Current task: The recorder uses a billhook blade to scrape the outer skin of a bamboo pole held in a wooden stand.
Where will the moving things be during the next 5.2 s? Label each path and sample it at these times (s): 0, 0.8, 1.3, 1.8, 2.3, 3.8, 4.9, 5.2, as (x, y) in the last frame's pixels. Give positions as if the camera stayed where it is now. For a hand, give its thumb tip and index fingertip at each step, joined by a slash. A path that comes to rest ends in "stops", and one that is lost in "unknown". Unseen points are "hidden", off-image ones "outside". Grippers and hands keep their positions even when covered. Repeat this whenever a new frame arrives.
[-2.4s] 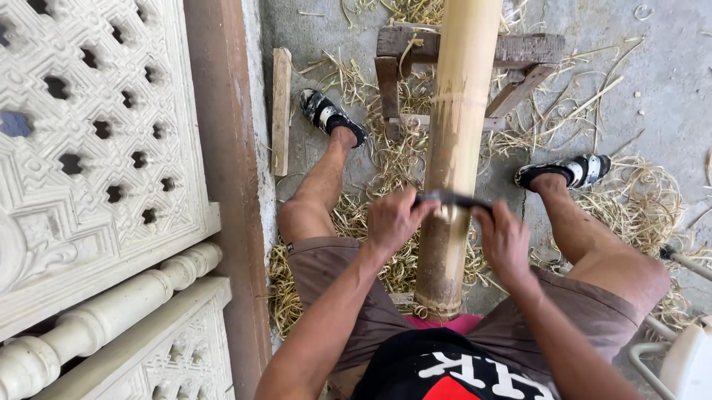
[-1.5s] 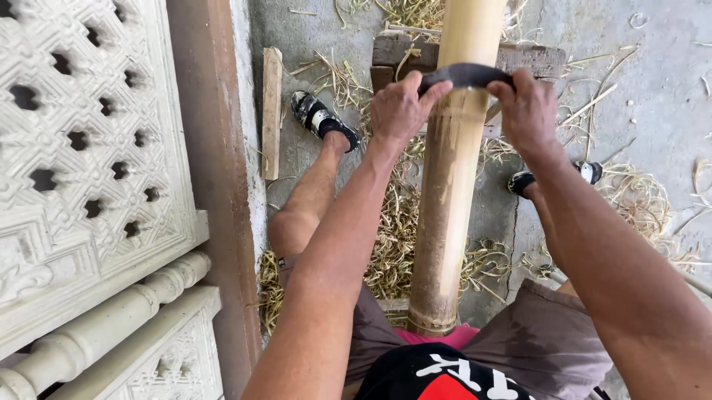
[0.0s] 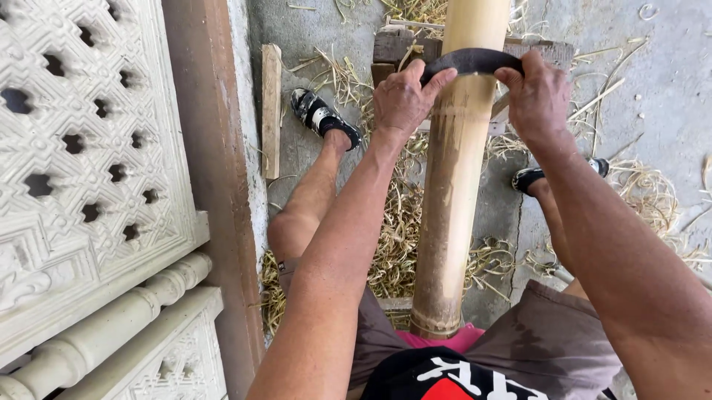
curved billhook blade: (462, 61) (430, 283) (461, 108) (429, 269) (468, 120) (407, 104) (450, 101) (447, 164)
thick bamboo pole: (459, 136) (459, 136) (459, 136) (459, 136) (459, 136) (457, 144) (470, 147) (470, 147)
left hand: (451, 74)/(423, 90) (425, 281)/(395, 275) (452, 121)/(422, 136) (430, 269)/(398, 267) (464, 133)/(431, 141) (380, 137)/(364, 163) (450, 114)/(415, 118) (443, 178)/(413, 181)
right hand: (499, 69)/(517, 76) (463, 297)/(479, 308) (495, 119)/(508, 129) (466, 285)/(469, 287) (497, 133)/(510, 141) (451, 221)/(473, 207) (477, 115)/(483, 125) (470, 179)/(478, 188)

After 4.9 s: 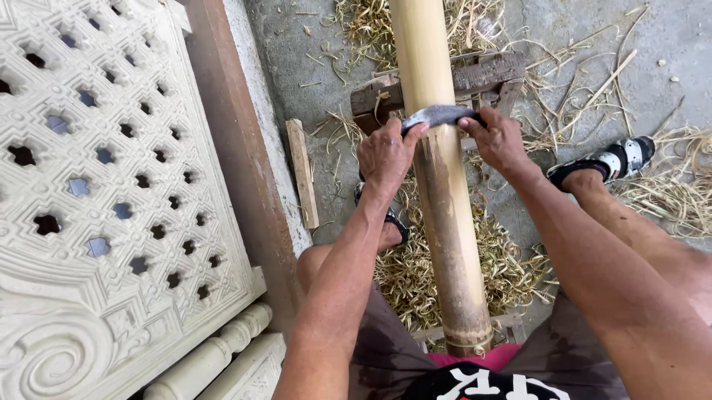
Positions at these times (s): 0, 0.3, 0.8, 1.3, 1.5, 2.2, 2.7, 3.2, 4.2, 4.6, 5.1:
curved billhook blade: (432, 116) (445, 170) (449, 244) (435, 57) (435, 88) (453, 246) (434, 124) (434, 113) (449, 209) (431, 63) (438, 118)
left hand: (428, 127)/(402, 138) (438, 183)/(414, 192) (448, 255)/(420, 264) (426, 74)/(404, 90) (430, 101)/(406, 115) (453, 259)/(427, 266) (427, 136)/(406, 153) (426, 120)/(406, 132) (441, 215)/(422, 227) (421, 80)/(402, 99) (430, 135)/(410, 152)
right hand: (463, 120)/(476, 126) (474, 178)/(488, 186) (489, 257)/(499, 259) (465, 61)/(479, 64) (468, 89)/(481, 94) (491, 254)/(503, 262) (469, 126)/(477, 130) (465, 109)/(479, 110) (488, 219)/(499, 226) (461, 66)/(472, 68) (472, 124)/(489, 131)

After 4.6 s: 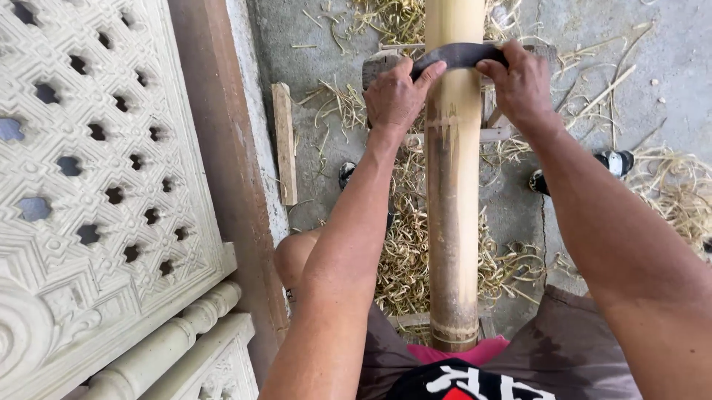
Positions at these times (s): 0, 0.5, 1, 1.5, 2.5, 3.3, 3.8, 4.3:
curved billhook blade: (451, 54) (450, 116) (445, 277) (441, 54) (444, 278) (441, 113) (443, 269) (444, 109)
left hand: (440, 71)/(414, 90) (442, 134)/(416, 149) (443, 283)/(411, 285) (430, 69)/(409, 87) (439, 282)/(410, 281) (432, 122)/(409, 134) (438, 275)/(412, 276) (436, 122)/(410, 140)
right hand: (483, 62)/(491, 67) (485, 127)/(500, 136) (480, 292)/(495, 298) (479, 57)/(493, 64) (478, 297)/(497, 306) (478, 111)/(496, 118) (482, 286)/(499, 283) (484, 113)/(495, 123)

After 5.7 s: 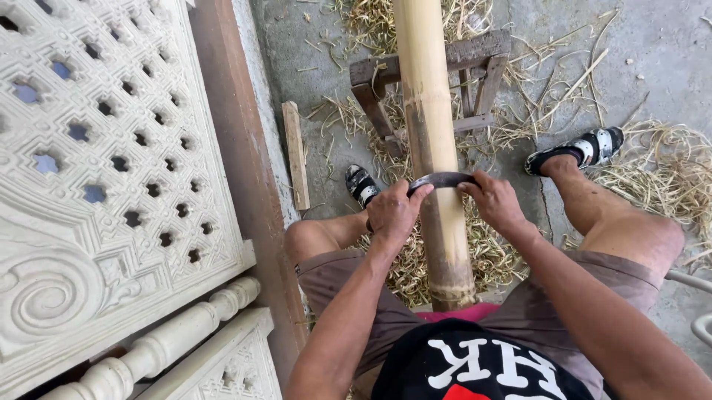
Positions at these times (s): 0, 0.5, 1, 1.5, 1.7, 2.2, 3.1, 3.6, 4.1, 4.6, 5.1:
curved billhook blade: (435, 180) (441, 231) (421, 134) (431, 198) (426, 167) (365, 179) (355, 176) (354, 168) (407, 111) (401, 61) (418, 135)
left hand: (431, 193)/(410, 203) (435, 237)/(413, 244) (416, 143)/(398, 158) (424, 207)/(404, 218) (419, 177)/(400, 190) (367, 212)/(372, 229) (351, 208)/(359, 228) (348, 195)/(354, 207) (395, 120)/(380, 136) (397, 69)/(377, 87) (416, 142)/(394, 155)
right hand: (460, 189)/(475, 193) (471, 239)/(479, 243) (449, 132)/(462, 137) (464, 205)/(475, 213) (455, 170)/(473, 175) (483, 212)/(501, 207) (413, 216)/(457, 197) (413, 211)/(457, 190) (460, 108)/(471, 100) (430, 62)/(442, 66) (449, 136)/(466, 142)

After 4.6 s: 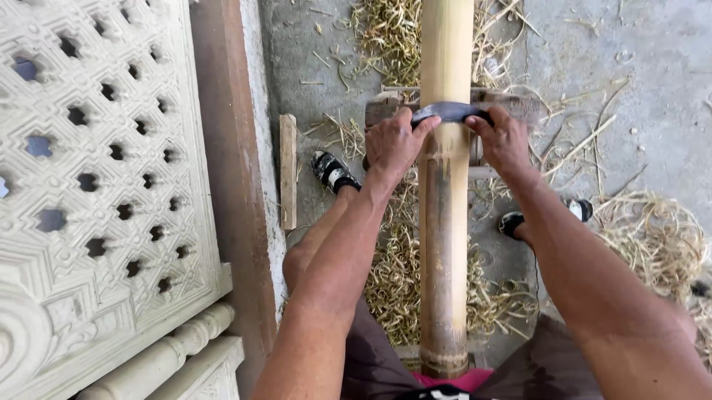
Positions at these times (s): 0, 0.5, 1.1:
curved billhook blade: (441, 111) (447, 193) (445, 239)
left hand: (437, 122)/(411, 134) (446, 203)/(419, 210) (447, 250)/(420, 257)
right hand: (470, 118)/(479, 122) (479, 199)/(494, 206) (483, 251)/(486, 254)

